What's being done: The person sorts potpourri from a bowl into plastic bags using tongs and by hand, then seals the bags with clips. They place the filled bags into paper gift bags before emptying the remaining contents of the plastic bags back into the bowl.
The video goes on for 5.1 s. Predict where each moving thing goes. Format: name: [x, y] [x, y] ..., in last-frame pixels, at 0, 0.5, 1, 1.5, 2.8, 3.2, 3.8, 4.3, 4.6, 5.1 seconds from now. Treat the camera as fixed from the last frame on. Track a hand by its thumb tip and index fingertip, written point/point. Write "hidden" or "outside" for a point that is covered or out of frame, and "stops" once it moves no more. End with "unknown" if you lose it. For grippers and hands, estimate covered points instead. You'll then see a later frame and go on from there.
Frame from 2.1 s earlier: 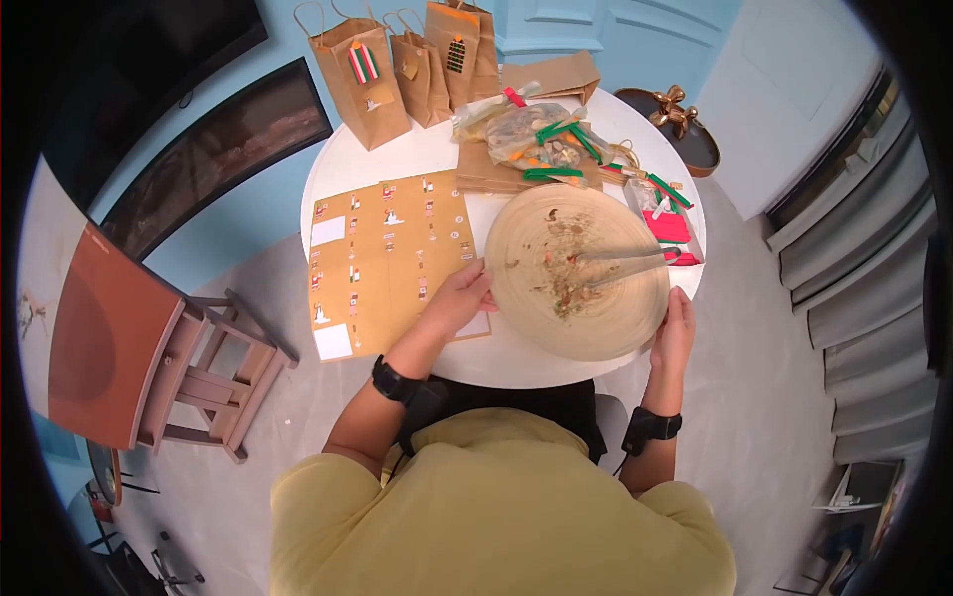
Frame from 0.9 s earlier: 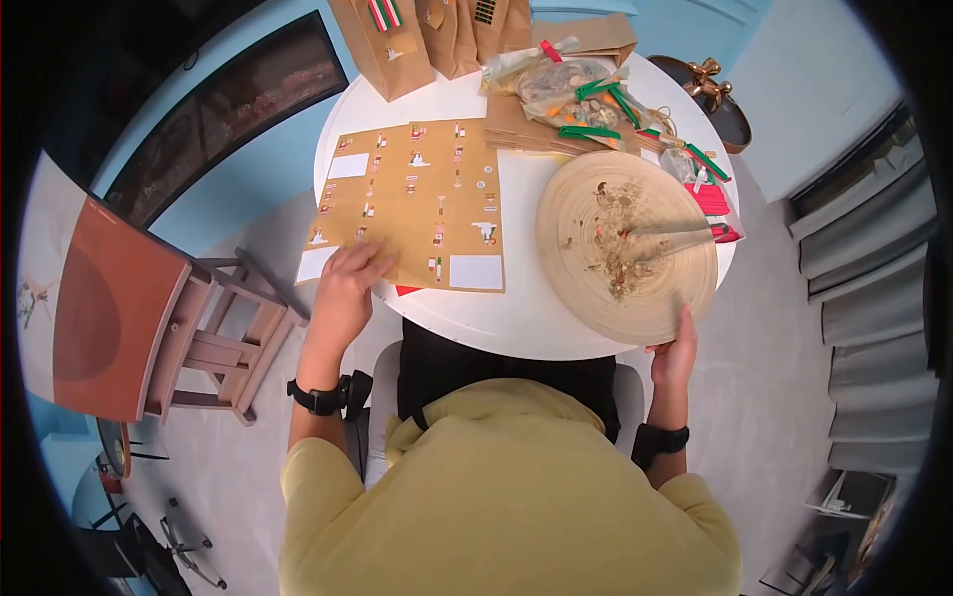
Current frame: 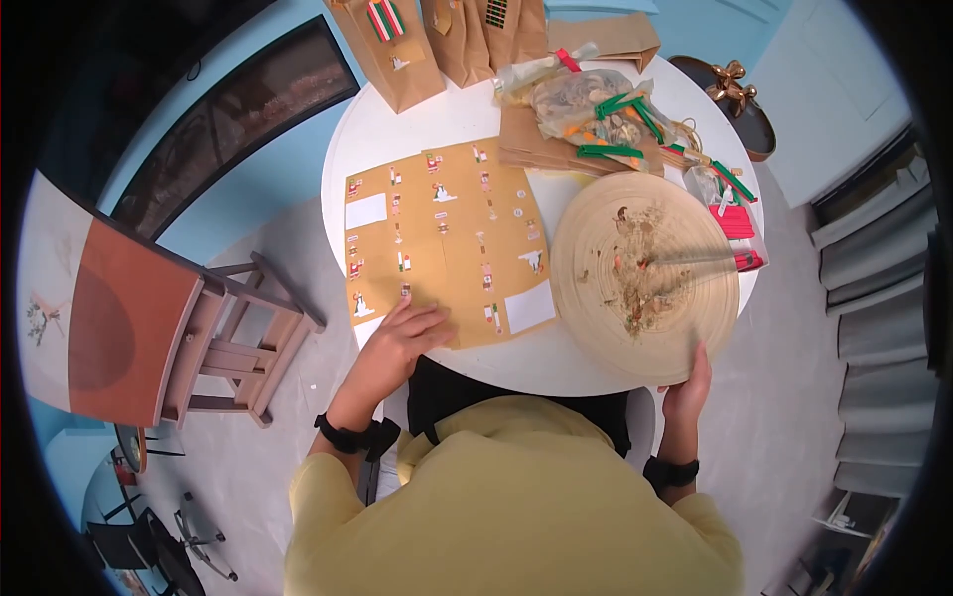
round wooden bowl: [645, 277] [648, 273] [652, 274] [662, 274] [655, 292] [666, 303] stops
brown Christmas sticker sheet: [444, 246] [439, 239] [444, 336] stops
paper gift bag with striped tag: [390, 46] [390, 46] [390, 46] [376, 27] [370, 121] [367, 144] [407, 198] [402, 200] [404, 194] [396, 196]
plastic bag of pale potpourri with green clip: [584, 100] [584, 100] [584, 100] [584, 100] [584, 100] [584, 100] [584, 100] [584, 100] [571, 100] [604, 196]
metal tongs: [695, 264] [701, 262] [702, 263] [707, 263] [704, 265] [704, 276] [714, 277] stops
left hand: [418, 340]/[449, 329] [413, 352]/[437, 339] [424, 247]/[429, 220] [365, 7]/outside [344, 119]/[324, 116] [313, 168]/[317, 159] [372, 295]/[373, 293] [443, 334]/[457, 318] [443, 290]/[456, 266] [363, 188]/[357, 186]
right hand: [707, 341]/[682, 337] [705, 343]/[681, 338] [698, 345]/[681, 338] [699, 348]/[682, 343] [696, 347]/[675, 344] [723, 354]/[684, 365] [713, 357]/[698, 381] [631, 128]/[619, 165] [597, 85]/[598, 117] [654, 167]/[640, 151]

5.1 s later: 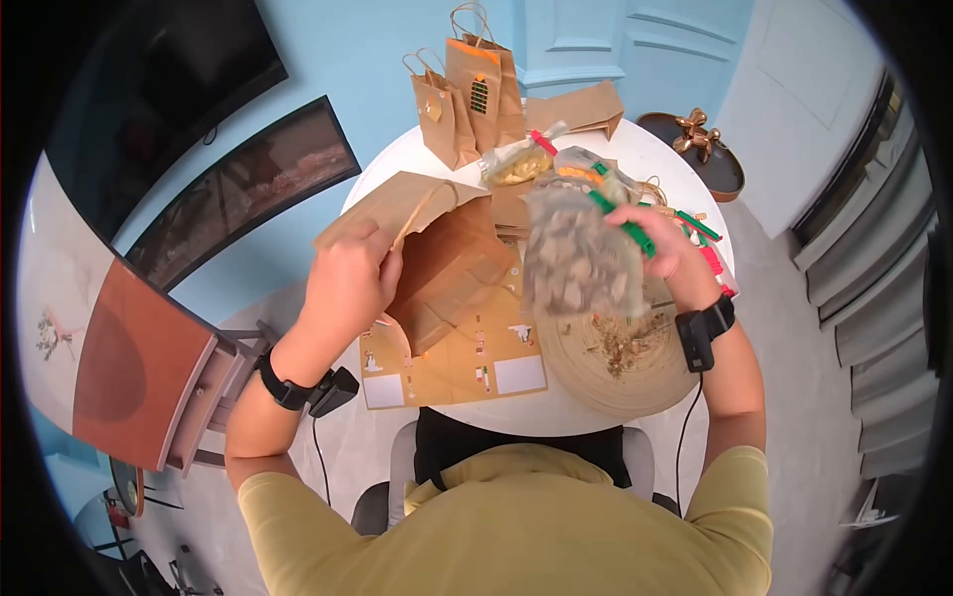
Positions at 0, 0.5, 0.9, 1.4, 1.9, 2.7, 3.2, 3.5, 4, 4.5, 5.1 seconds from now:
paper gift bag with striped tag: [418, 256] [412, 225] [409, 228] [402, 240] [418, 250] [417, 266] [419, 266] [419, 266] [422, 258] [403, 246] [422, 247]
plastic bag of pale potpourri with green clip: [582, 256] [472, 280] [473, 272] [450, 270] [424, 257] [424, 257] [424, 257] [424, 257] [424, 257] hidden hidden
plastic bag of yellow potpourri with red clip: [520, 162] [520, 162] [520, 162] [520, 162] [520, 162] [511, 155] [509, 189] [520, 177] [531, 315] [487, 288] [449, 247]
left hand: [394, 249]/[389, 248] [409, 273]/[408, 264] [413, 267]/[409, 261] [413, 254]/[402, 254] [411, 263]/[404, 262] [391, 256]/[380, 258] [394, 259]/[383, 263] [397, 257]/[384, 261] [398, 246]/[384, 250] [420, 269]/[410, 269] [435, 260]/[424, 259]
right hand: [611, 221]/[600, 211] [506, 240]/[496, 251] [501, 244]/[493, 255] [433, 281]/[428, 283] [430, 302]/[433, 311] [539, 129]/[536, 137] [515, 167]/[533, 195] [533, 156]/[530, 164] [576, 263]/[561, 260] [496, 256]/[483, 260] [408, 255]/[404, 246]

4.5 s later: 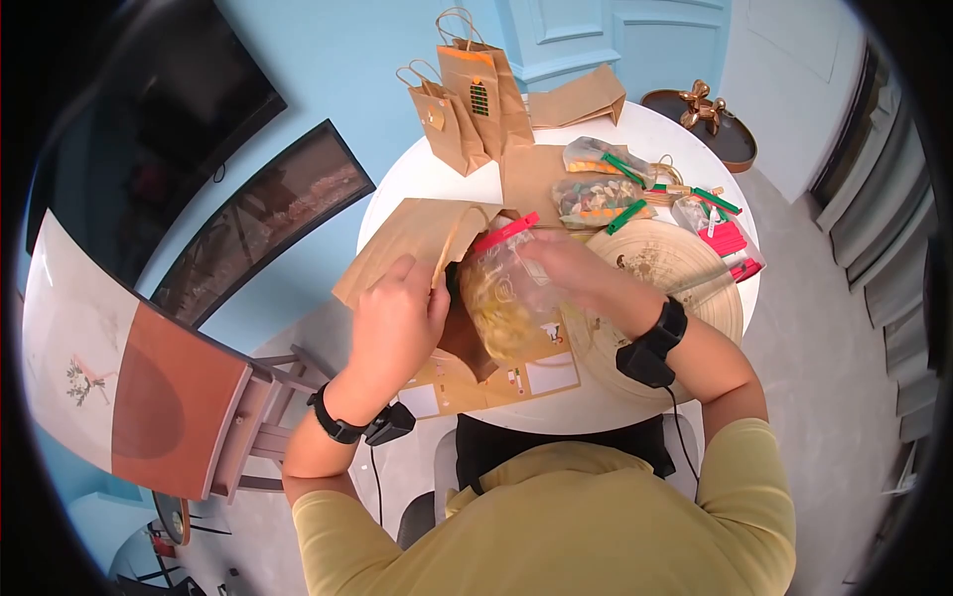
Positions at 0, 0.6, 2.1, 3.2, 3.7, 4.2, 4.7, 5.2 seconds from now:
paper gift bag with striped tag: [421, 259] [440, 258] [378, 224] [406, 152] [406, 156] [398, 159] stops
paper gift bag with green plaid tag: [485, 98] [485, 98] [485, 98] [485, 98] [485, 98] [485, 98] [489, 97] [498, 42]
plastic bag of yellow potpourri with red clip: [509, 291] [468, 254] hidden hidden hidden hidden hidden hidden
left hand: [438, 282]/[427, 282] [451, 270]/[440, 271] [349, 115]/[354, 138] [338, 44]/[344, 39] [363, 60]/[357, 73] [429, 71]/[402, 44] [494, 69]/[478, 57] [465, 16]/outside
right hand: [514, 258]/[502, 263] [428, 267]/[423, 259] [593, 286]/[581, 293] [672, 338]/[665, 340] [746, 317]/[736, 327] [764, 306]/[748, 319] [771, 308]/[755, 321] [689, 256]/[697, 242]

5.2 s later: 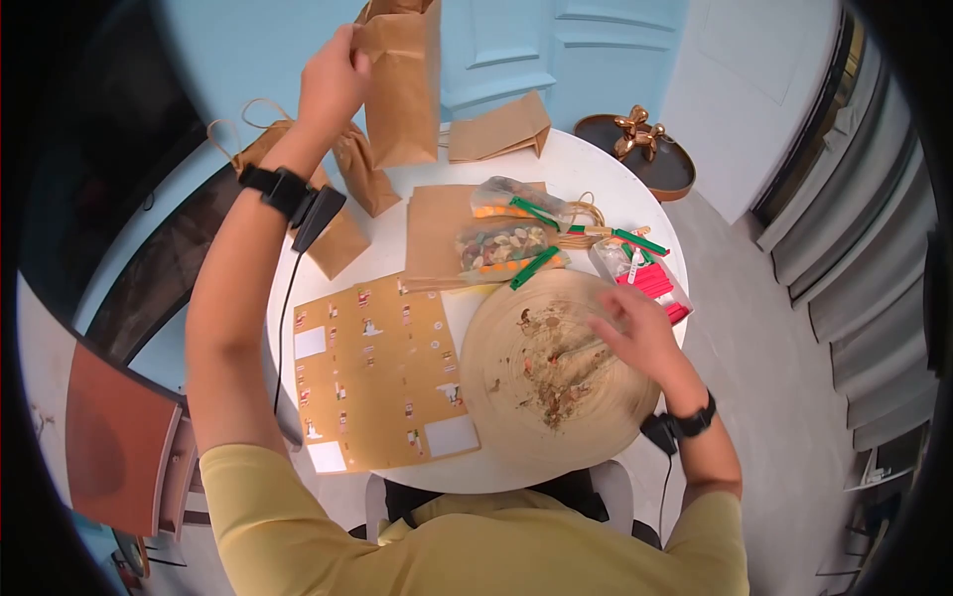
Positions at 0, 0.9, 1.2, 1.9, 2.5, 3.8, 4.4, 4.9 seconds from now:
paper gift bag with green plaid tag: [399, 77] [328, 379] [335, 377] [316, 376] [279, 374] [269, 376] [287, 376] [294, 369]
plastic bag of mixed potpourri with green clip: [505, 249] [480, 248] [477, 250] [496, 300] [411, 412] [380, 429] [360, 410] [333, 406]
left hand: [358, 52]/[356, 31] [362, 490]/[366, 472] [403, 468]/[399, 450] [335, 407]/[331, 408] [277, 408]/[273, 408] [273, 405]/[269, 408] [322, 434]/[315, 435] [329, 419]/[322, 420]
right hand: [596, 319]/[607, 302] [495, 272]/[512, 250] [506, 279]/[509, 254] [527, 267]/[518, 267] [428, 388]/[440, 390] [411, 376]/[418, 380] [379, 353]/[384, 361] [324, 380]/[314, 368]

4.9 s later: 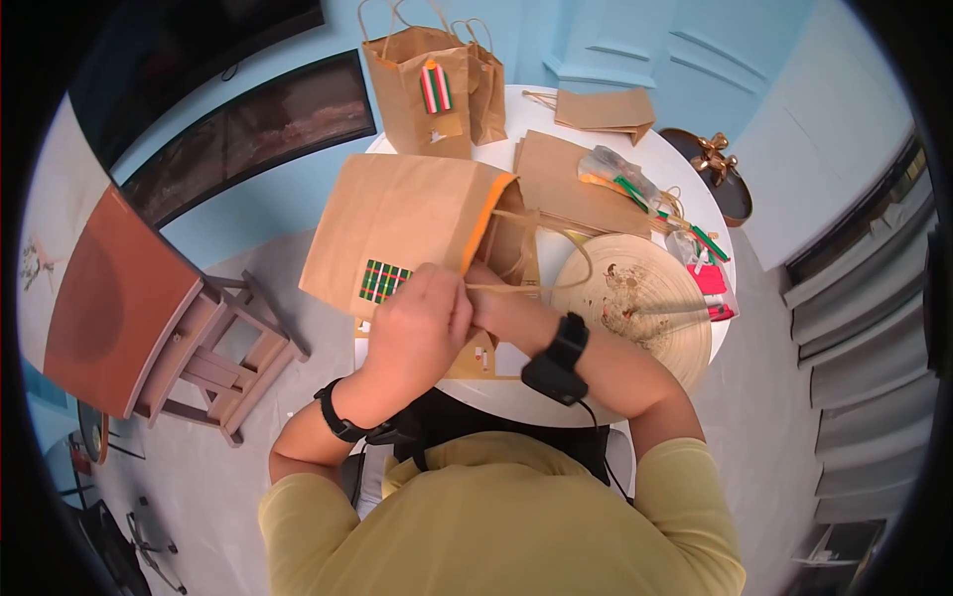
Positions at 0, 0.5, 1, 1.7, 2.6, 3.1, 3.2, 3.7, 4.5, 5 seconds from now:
paper gift bag with green plaid tag: [412, 238] [419, 242] [436, 239] [422, 235] [421, 241] [408, 211] [399, 206] [316, 156] [375, 126] [395, 116]
plastic bag of mixed potpourri with green clip: [465, 276] [440, 262] [416, 249] hidden hidden hidden hidden hidden hidden hidden
small plastic bag of dark potpourri with green clip: [615, 174] [616, 173] [615, 160] [475, 267] hidden hidden hidden hidden hidden hidden
left hand: [456, 291]/[452, 288] [407, 231]/[403, 235] [386, 216]/[383, 217] [439, 267]/[436, 270] [415, 241]/[411, 234] [395, 295]/[372, 219] [375, 263]/[366, 231] [247, 121]/[260, 128] [320, 112]/[326, 114] [368, 125]/[392, 125]
right hand: [437, 260]/[423, 248] [611, 168]/[591, 182] [631, 157]/[627, 158] [466, 234]/[454, 236] [512, 279]/[504, 273] [476, 222]/[465, 210] [473, 217]/[464, 196] [544, 349]/[543, 316] [604, 372]/[608, 357] [719, 387]/[722, 382]

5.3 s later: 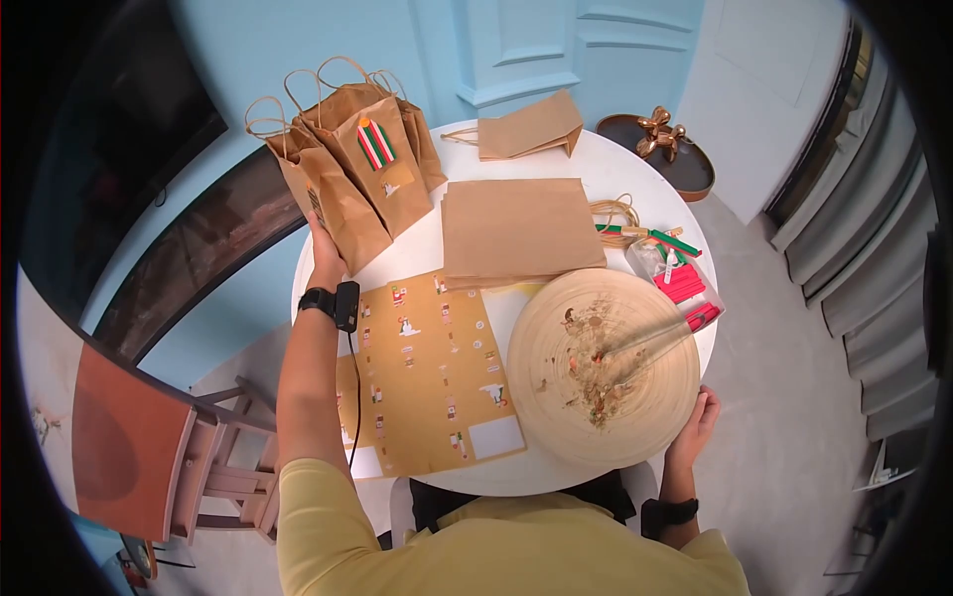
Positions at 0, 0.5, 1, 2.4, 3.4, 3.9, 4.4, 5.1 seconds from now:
round wooden bowl: [603, 368] [603, 368] [605, 370] [552, 377] stops
paper gift bag with striped tag: [375, 159] [401, 142] stops
paper gift bag with green plaid tag: [331, 198] [352, 179] [352, 180] [352, 180] [352, 180] [352, 180] [356, 183] [342, 203]
metal tongs: [652, 341] [652, 341] [656, 341] [639, 389] stops
left hand: [312, 210]/[335, 203] [336, 201]/[348, 209] [440, 443]/[425, 392] [467, 445]/[449, 411] [442, 443]/[427, 408] [377, 213]/[356, 166] [333, 162]/[320, 147] [280, 148]/[279, 150]
right hand: [703, 396]/[702, 388] [703, 397]/[693, 389] [681, 390]/[702, 380] [703, 379]/[705, 371] [669, 397]/[648, 413] [674, 384]/[658, 402] stops

